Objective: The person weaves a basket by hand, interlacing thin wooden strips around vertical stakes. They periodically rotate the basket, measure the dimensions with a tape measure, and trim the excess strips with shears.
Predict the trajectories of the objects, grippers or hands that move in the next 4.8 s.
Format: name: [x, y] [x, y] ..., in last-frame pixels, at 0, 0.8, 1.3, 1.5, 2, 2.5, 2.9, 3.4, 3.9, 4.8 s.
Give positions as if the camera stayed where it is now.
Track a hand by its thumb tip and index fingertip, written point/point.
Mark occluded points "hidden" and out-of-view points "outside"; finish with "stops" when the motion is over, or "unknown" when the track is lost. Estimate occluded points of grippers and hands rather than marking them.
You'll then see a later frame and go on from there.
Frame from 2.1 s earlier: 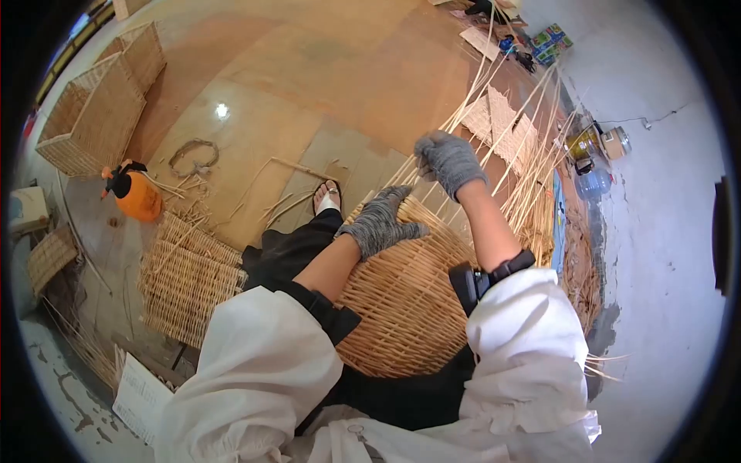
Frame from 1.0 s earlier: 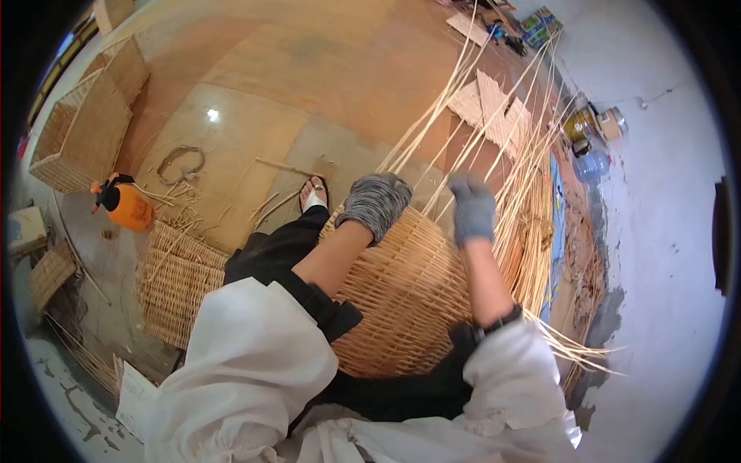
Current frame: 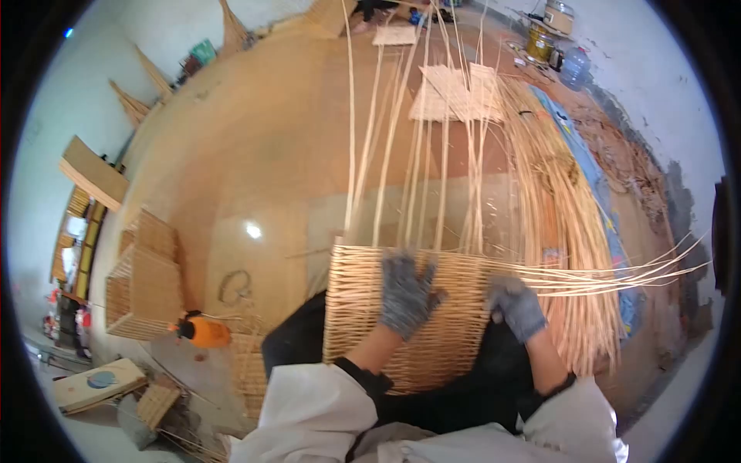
woven wicker basket: [405, 315] [411, 326] [411, 325] [414, 323] [397, 336] [333, 416] [309, 430] outside [363, 332] outside
left hand: [444, 293]/[432, 260] [329, 298]/[316, 284] [326, 258]/[331, 254] [348, 248]/[357, 254] [215, 247]/[256, 224] [131, 437]/[119, 403] outside outside outside outside/[640, 426]
right hand: [494, 290]/[493, 281] [466, 319]/[478, 310] [465, 318]/[474, 312] [472, 307]/[475, 302] [523, 313]/[519, 282] [461, 392]/[469, 382] [422, 433]/[436, 384] [621, 278]/[606, 251] [527, 102]/[520, 104] [487, 422]/[526, 375]

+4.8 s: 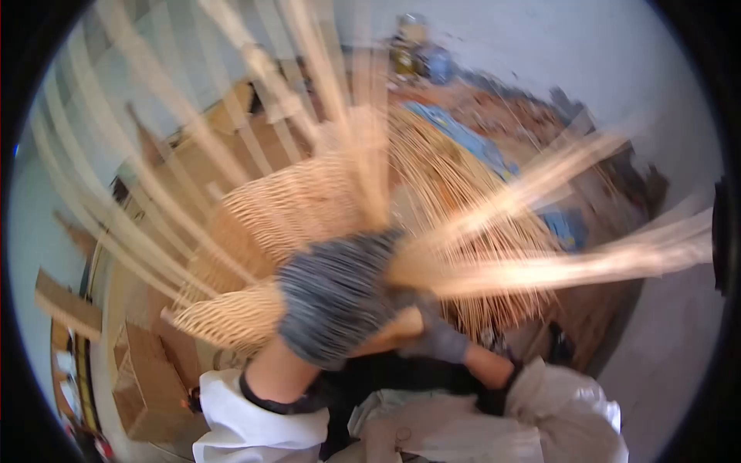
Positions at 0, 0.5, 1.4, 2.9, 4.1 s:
woven wicker basket: [295, 255] [350, 296] [326, 293] [328, 302] [323, 295]
tape measure: hidden [487, 316] [484, 289] [376, 195] [508, 356]
left hand: [410, 292]/[392, 233] [320, 242]/[298, 225] [354, 239]/[329, 214] [248, 288]/[249, 292] [339, 216]/[334, 227]
right hand: [406, 339]/[410, 292] [505, 273]/[501, 278] [482, 286]/[480, 281] [369, 198]/[379, 194] [505, 351]/[511, 352]

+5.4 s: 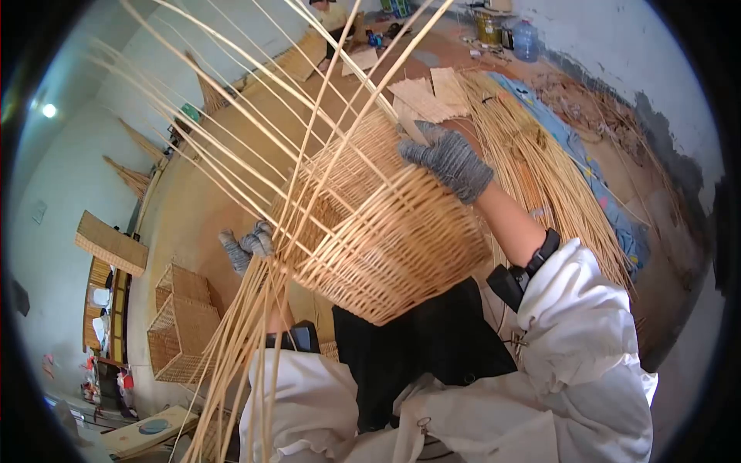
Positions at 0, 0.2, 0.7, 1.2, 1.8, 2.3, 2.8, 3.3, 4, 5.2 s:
woven wicker basket: [380, 226] [392, 242] [429, 288] [427, 281] [428, 279] [428, 280] [370, 290] [393, 279] [383, 281] [372, 287]
short brown mallet: hidden hidden hidden hidden hidden hidden hidden [538, 346] hidden [548, 224]
left hand: [219, 236]/[228, 223] [231, 232]/[242, 216] [402, 265]/[398, 254] [401, 255]/[392, 240] [387, 353]/[377, 350] [386, 353]/[377, 347] [386, 365]/[365, 362] [319, 311]/[306, 303] [335, 332]/[311, 321] [407, 298]/[386, 285]
right hand: [398, 149]/[404, 142] [415, 153]/[424, 150] [454, 194]/[455, 185] [440, 197]/[438, 186] [446, 212]/[445, 207] [452, 217]/[450, 210] [497, 218]/[497, 210] [523, 355]/[525, 354] [508, 304]/[514, 299] [574, 239]/[574, 232]

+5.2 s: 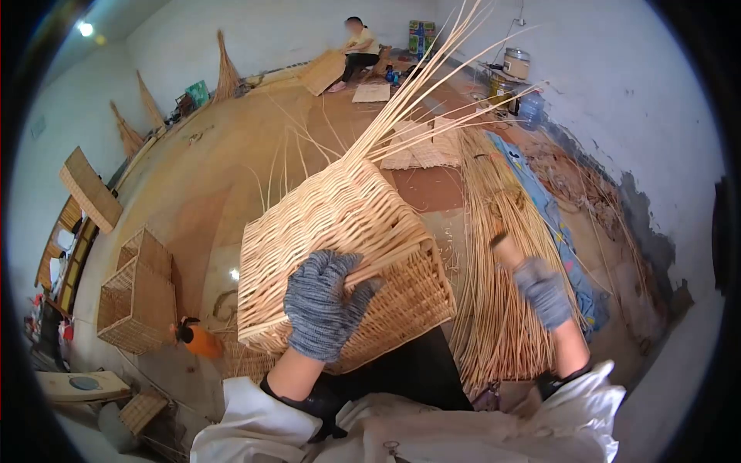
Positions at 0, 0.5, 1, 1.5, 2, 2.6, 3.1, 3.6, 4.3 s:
woven wicker basket: [345, 264] [353, 251] [350, 248] [346, 255] [362, 255] [375, 275] [322, 304] [350, 305] [363, 305]
short brown mallet: [508, 253] [515, 174] [699, 156] [459, 241] [459, 262] [463, 292] hidden hidden hidden
left hand: [373, 283]/[359, 262] [376, 279]/[361, 256] [385, 277]/[369, 255] [389, 280]/[373, 259] [389, 278]/[374, 259] [393, 276]/[368, 260] [338, 421]/[328, 400] [300, 333]/[280, 296] [326, 278]/[308, 260]
right hand: [531, 269]/[531, 264] [617, 175]/[603, 174] [631, 167]/[613, 157] [577, 224]/[573, 218] [515, 252]/[510, 251] [464, 317]/[460, 314] [433, 281]/[415, 282] [416, 280]/[421, 257] [369, 266]/[370, 261]

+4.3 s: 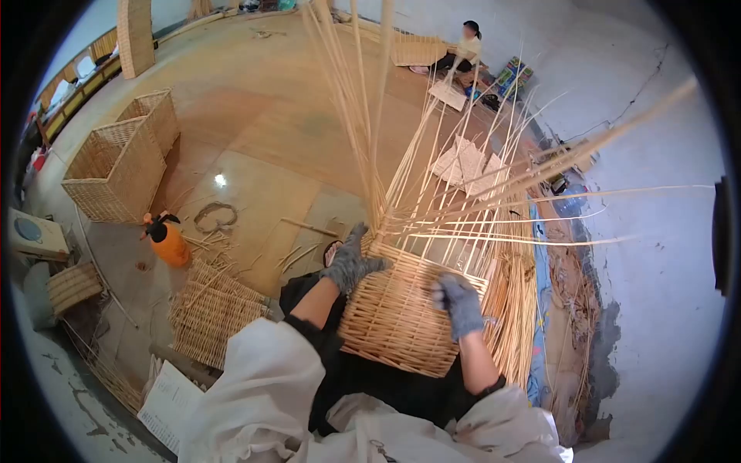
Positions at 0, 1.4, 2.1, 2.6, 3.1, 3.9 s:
woven wicker basket: [408, 310] [393, 293] [400, 305] [408, 302] stops
left hand: [384, 265]/[369, 233] [390, 248]/[374, 230] [386, 247]/[375, 231] [399, 242]/[381, 227] [396, 239]/[379, 226] [414, 257]/[406, 234]
right hand: [444, 281]/[442, 274] [385, 215]/[386, 211] [413, 231]/[414, 223] [433, 245]/[430, 244] [422, 233]/[422, 226] [450, 260]/[448, 259]

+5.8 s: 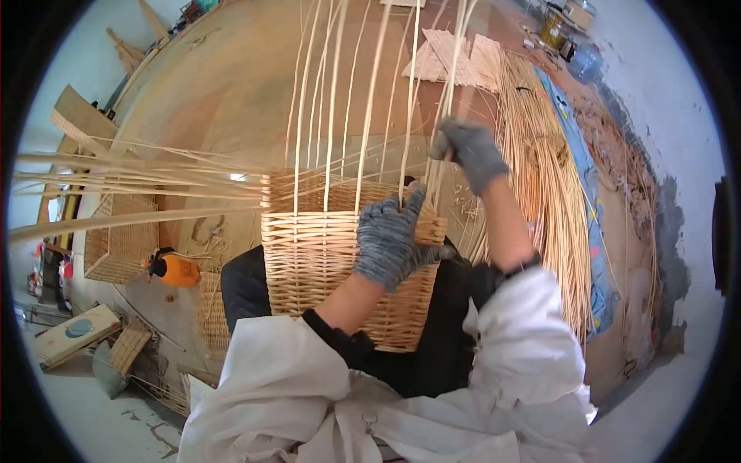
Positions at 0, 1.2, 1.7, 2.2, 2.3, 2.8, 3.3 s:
woven wicker basket: [345, 264] [309, 259] [340, 259] [339, 263] [346, 263] [368, 260] [374, 255]
left hand: [443, 249]/[422, 183] [276, 219]/[277, 192] [299, 206]/[309, 185] [312, 190]/[305, 195] [315, 187]/[304, 193] [376, 187]/[361, 191] [388, 179]/[363, 182]
right hand: [455, 159]/[452, 151] [311, 183]/[311, 178] [374, 177]/[377, 175] [357, 139]/[357, 139] [365, 163]/[367, 165] [404, 127]/[405, 112] [487, 160]/[482, 160]

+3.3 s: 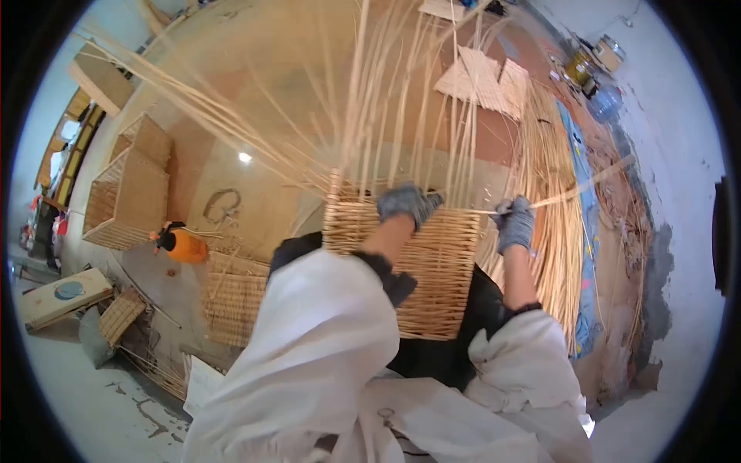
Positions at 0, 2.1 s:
woven wicker basket: [411, 264] [383, 257]
left hand: [436, 200]/[411, 197] [339, 184]/[340, 189]
right hand: [518, 197]/[514, 196] [384, 189]/[384, 184]

